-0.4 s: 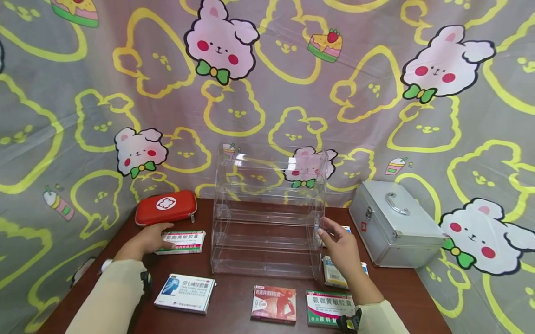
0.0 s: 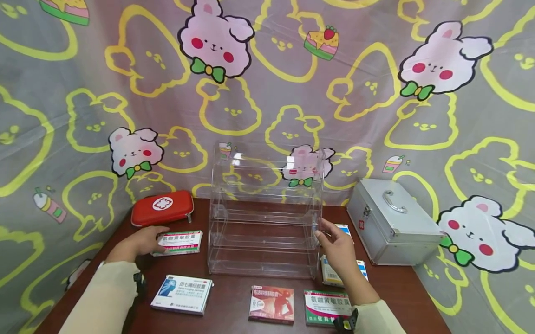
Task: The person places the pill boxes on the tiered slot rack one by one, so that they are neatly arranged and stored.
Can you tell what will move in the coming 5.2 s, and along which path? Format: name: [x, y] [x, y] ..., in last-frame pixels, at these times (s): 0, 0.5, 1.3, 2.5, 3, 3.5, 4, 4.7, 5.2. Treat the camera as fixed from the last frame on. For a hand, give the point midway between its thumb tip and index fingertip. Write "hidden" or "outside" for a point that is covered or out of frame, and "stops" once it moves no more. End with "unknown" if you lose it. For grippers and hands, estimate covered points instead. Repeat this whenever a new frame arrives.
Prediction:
white, green and magenta pill box: [178, 243] [175, 240] [173, 228] [232, 151] [272, 143] [283, 150] [294, 156] stops
left hand: [167, 241] [162, 240] [153, 227] [208, 148] [251, 134] [265, 139] [274, 144] [274, 144] [239, 183]

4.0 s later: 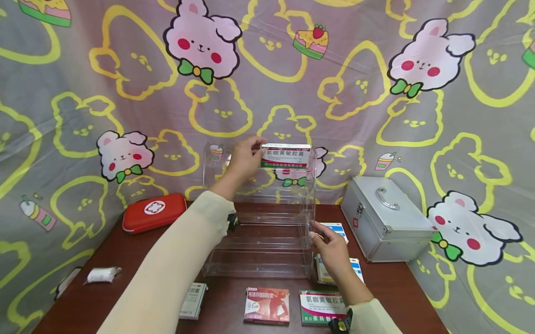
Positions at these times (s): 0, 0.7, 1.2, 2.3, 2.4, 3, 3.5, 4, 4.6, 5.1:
white pill box with blue head picture: [192, 301] [192, 301] [192, 301] [192, 301] [192, 301] [162, 309] [161, 309] [163, 308] [163, 286] [194, 215]
left hand: [265, 145] [265, 145] [230, 185] [166, 288] [164, 290] [160, 296] [155, 293] [155, 288] [152, 266] [175, 206]

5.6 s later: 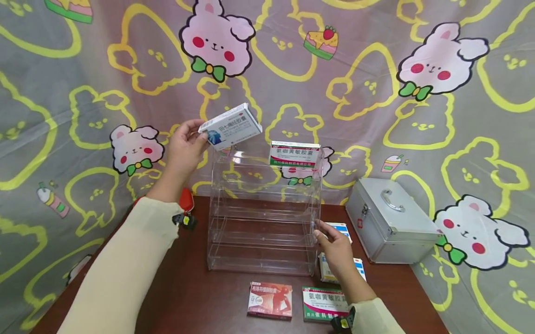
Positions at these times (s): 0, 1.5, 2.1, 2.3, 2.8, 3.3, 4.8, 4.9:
white pill box with blue head picture: [232, 126] [246, 145] stops
left hand: [206, 130] [227, 131] [228, 136] [228, 135] [220, 146] [236, 219] [210, 215] [212, 216]

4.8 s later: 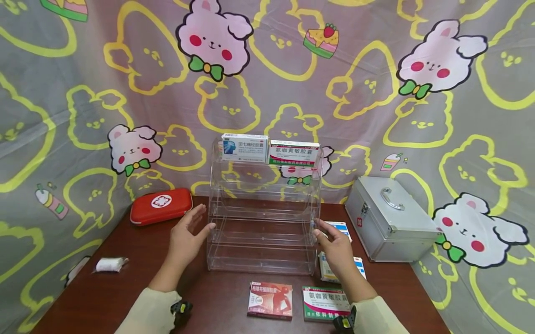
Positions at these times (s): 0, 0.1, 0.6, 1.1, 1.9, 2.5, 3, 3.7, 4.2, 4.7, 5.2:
white, blue and yellow pill box: [340, 229] [340, 229] [340, 229] [340, 229] [340, 229] [340, 229] [332, 233] [330, 231] [329, 231] [344, 206] [333, 175]
right hand: [316, 225] [315, 225] [315, 225] [316, 225] [347, 265] [342, 239] [339, 232] [339, 232] [342, 226] [364, 204] [356, 175]

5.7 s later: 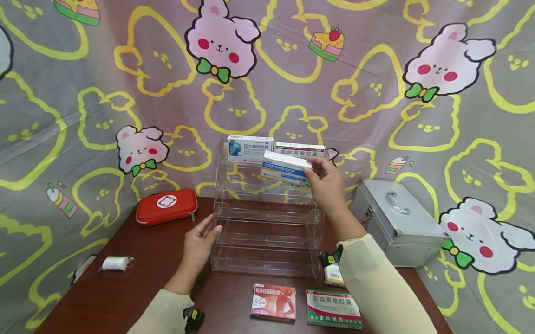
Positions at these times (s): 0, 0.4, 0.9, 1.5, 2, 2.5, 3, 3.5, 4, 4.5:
white, blue and yellow pill box: [286, 169] [264, 174] [251, 174] [246, 174] stops
white, blue and yellow pill box: [334, 274] [334, 274] [334, 274] [334, 274] [334, 274] [334, 274] [352, 270] [352, 270] [354, 269] [364, 224]
right hand: [305, 164] [281, 169] [269, 166] [265, 168] [288, 201] [352, 261] [358, 272] [358, 271] [369, 264] [384, 225]

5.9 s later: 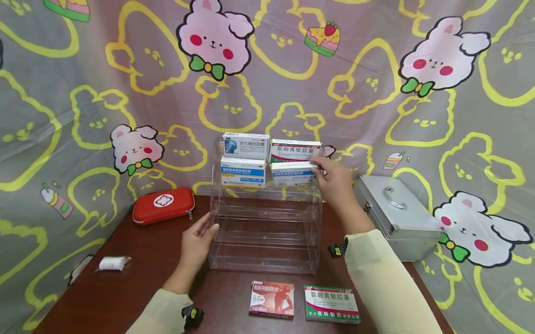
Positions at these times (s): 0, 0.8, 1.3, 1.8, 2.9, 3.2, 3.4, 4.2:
white, green and magenta pill box: [332, 304] [332, 304] [332, 304] [332, 304] [328, 288] [313, 259] [296, 235] [252, 192]
right hand: [311, 164] [313, 175] [329, 244] [341, 290] [342, 278] [331, 254] [318, 231] [270, 192]

